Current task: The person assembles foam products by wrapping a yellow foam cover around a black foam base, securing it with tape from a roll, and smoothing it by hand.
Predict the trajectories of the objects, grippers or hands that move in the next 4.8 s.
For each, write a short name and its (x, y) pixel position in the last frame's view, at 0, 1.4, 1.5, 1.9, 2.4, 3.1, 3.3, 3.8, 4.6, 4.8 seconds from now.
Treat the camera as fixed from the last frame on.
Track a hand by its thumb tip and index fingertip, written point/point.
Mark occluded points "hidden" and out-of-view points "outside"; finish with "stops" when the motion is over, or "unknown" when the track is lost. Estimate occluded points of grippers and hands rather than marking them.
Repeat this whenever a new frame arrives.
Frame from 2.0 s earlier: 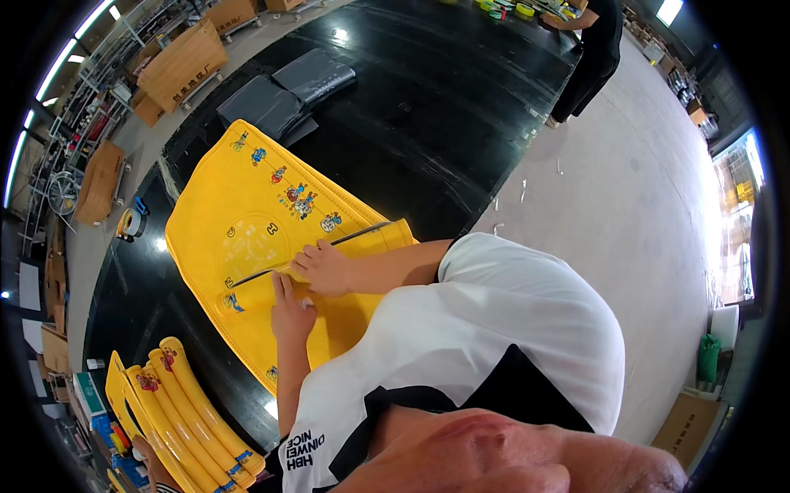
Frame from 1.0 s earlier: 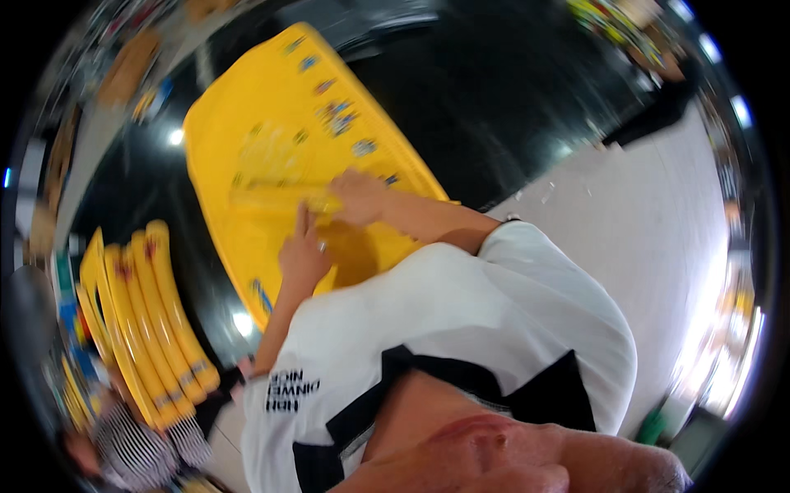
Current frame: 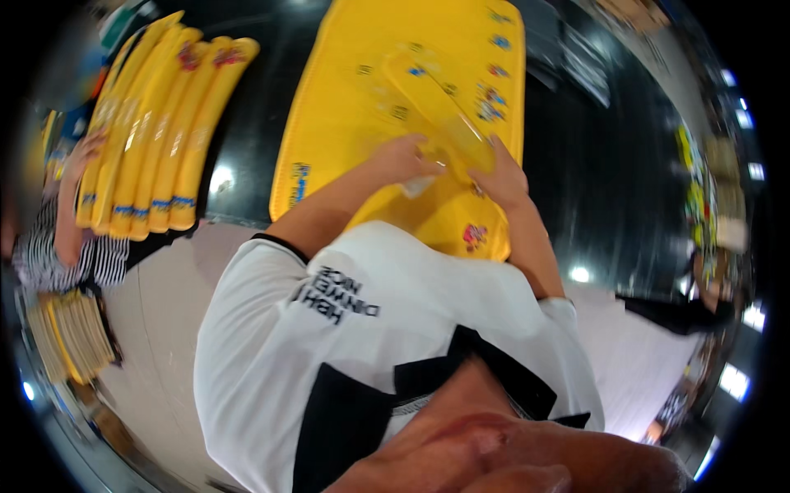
rolled yellow foam mat: (454, 127) (369, 116) (361, 132) (275, 128) (227, 144) (227, 127) stops
rolled yellow foam mat: (202, 129) (231, 164) (219, 162) (248, 191) (264, 115) stops
yellow foam mat with black backing: (397, 105) (397, 105) (397, 105) (397, 105) (397, 105) (397, 105) (397, 105) (461, 58) (230, 148) (318, 71)
roll of clear tape: (418, 184) (234, 181) (223, 228) (248, 274) (245, 256) (474, 169) (552, 202) (559, 217) stops
left hand: (440, 176)/(422, 141) (219, 162)/(225, 158) (203, 212)/(208, 209) (226, 258)/(233, 252) (223, 254)/(229, 247) (360, 249)/(375, 207) (346, 241)/(364, 213) outside unknown
right hand: (472, 172)/(490, 139) (390, 138)/(374, 93) (379, 150)/(354, 108) (289, 131)/(243, 127) (252, 150)/(223, 125) (458, 183)/(489, 158) (541, 208)/(566, 194) (523, 177)/(568, 154) (458, 260)/(453, 236) (489, 177)/(484, 161)

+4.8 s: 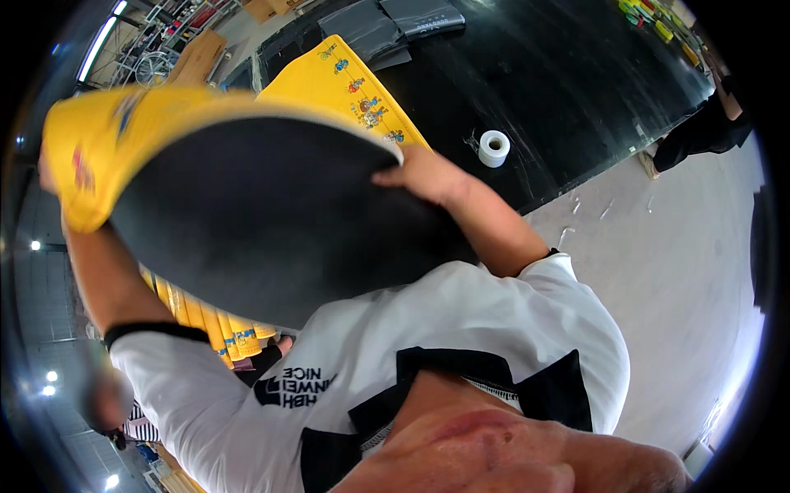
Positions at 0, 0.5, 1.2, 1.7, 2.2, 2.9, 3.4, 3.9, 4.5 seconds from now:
yellow foam mat with black backing: (253, 197) (360, 173) (362, 173) (355, 159) (354, 160) (347, 162) stops
left hand: (73, 150)/(56, 149) (314, 234)/(288, 225) (291, 218)/(273, 223) (272, 192)/(267, 194) (278, 199)/(270, 199) (339, 298)/(325, 276) (341, 288)/(337, 276) (321, 252)/(318, 255) (334, 268)/(332, 256)
right hand: (373, 180)/(373, 170) (432, 150)/(444, 138) (444, 159)/(456, 156) (428, 136)/(440, 133) (425, 133)/(437, 128) (456, 253)/(440, 212) (437, 217)/(443, 216) (399, 238)/(383, 231) (411, 237)/(390, 229)

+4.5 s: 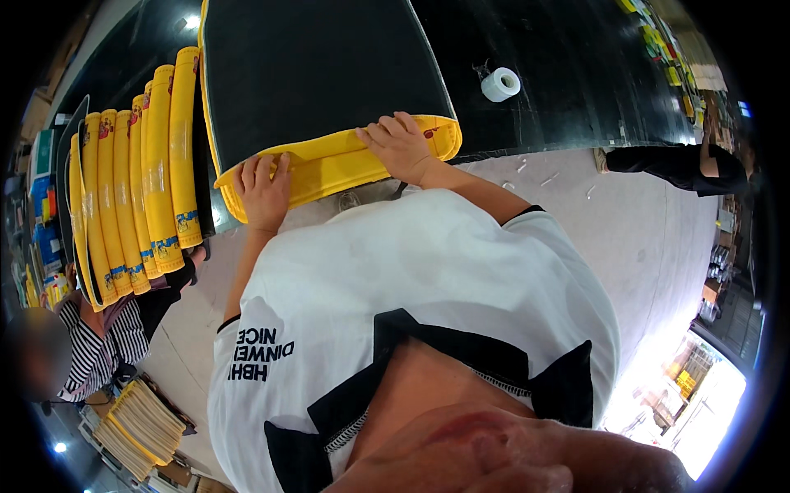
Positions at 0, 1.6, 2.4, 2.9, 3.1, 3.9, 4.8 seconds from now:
yellow foam mat with black backing: (318, 62) (315, 60) (315, 47) (311, 33) (311, 31) (307, 28) (294, 28)
left hand: (284, 171)/(285, 156) (268, 156)/(264, 157) (271, 145)/(267, 136) (269, 123)/(263, 120) (274, 131)/(267, 124) (267, 76)/(254, 60) (282, 17)/(266, 9)
right hand: (381, 147)/(359, 134) (367, 114)/(380, 118) (373, 108)/(379, 104) (368, 104)/(371, 91) (370, 107)/(372, 92) (341, 80)/(342, 66) (335, 27)/(331, 10)

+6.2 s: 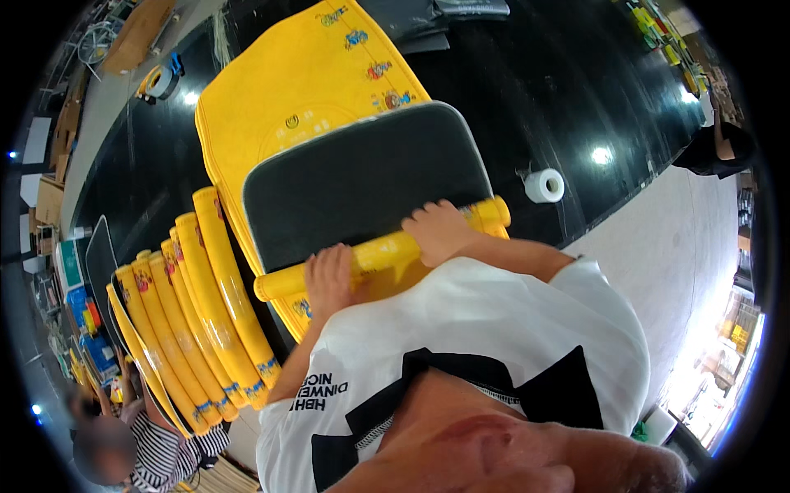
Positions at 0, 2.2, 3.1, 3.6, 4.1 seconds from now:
yellow foam mat with black backing: (377, 234) (384, 255) (397, 259) stops
roll of clear tape: (544, 186) (544, 186) (537, 164) (415, 218) (393, 234)
left hand: (360, 274)/(342, 243) (381, 283)/(359, 261) (380, 291)/(358, 267) stops
right hand: (421, 240)/(411, 225) (496, 175)/(493, 169) (526, 162)/(538, 155) (430, 214)/(418, 199) (399, 241)/(406, 222)

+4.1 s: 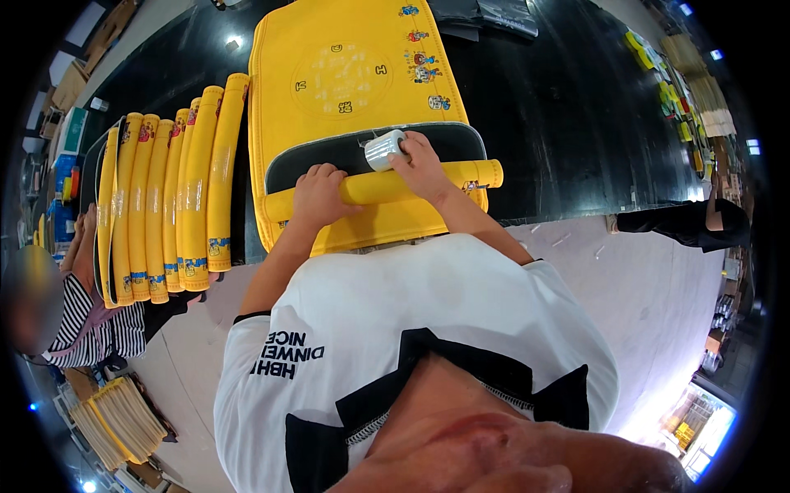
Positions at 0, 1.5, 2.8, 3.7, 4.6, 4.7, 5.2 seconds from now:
yellow foam mat with black backing: (380, 184) (380, 186) (389, 181) (351, 191) (338, 183) (338, 183) (381, 172)
roll of clear tape: (386, 150) (388, 152) (378, 126) (368, 118) stops
left hand: (356, 207)/(344, 177) (358, 210)/(345, 178) (363, 133)/(372, 118) (264, 222)/(265, 219) (284, 214)/(274, 215) (283, 214)/(273, 215) (288, 224)/(279, 226)
right hand: (389, 161)/(399, 149) (387, 166)/(396, 155) (393, 164)/(394, 160) (393, 164)/(395, 163) (411, 152)/(413, 157) stops

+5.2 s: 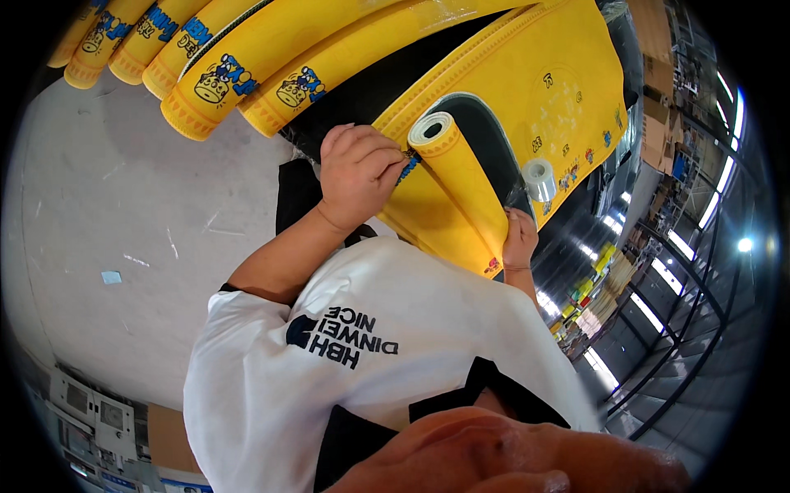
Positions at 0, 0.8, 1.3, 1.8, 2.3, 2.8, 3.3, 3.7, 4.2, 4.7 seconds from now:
yellow foam mat with black backing: (469, 182) (476, 207) (482, 229) (504, 187) (504, 179) (506, 196) (516, 173) (532, 170) (526, 156) (504, 186)
roll of clear tape: (539, 180) (539, 180) (539, 180) (539, 180) (540, 158) (473, 214) (501, 173) (498, 183) (499, 163) (475, 209)
left hand: (401, 161)/(397, 158) (509, 195)/(519, 196) (477, 193)/(482, 191) (482, 181)/(520, 164) (531, 169)/(544, 136) (467, 198)/(507, 176) (502, 166)/(536, 138) (496, 175)/(536, 144) (497, 154)/(542, 127) (475, 191)/(518, 163)
right hand: (512, 214)/(506, 214) (485, 218)/(491, 209) (468, 240)/(491, 226) (518, 190)/(522, 183) (499, 205)/(523, 189) (489, 217)/(510, 198) (505, 188)/(534, 179) (522, 188)/(542, 168) (528, 169)/(552, 159) (504, 204)/(507, 188)

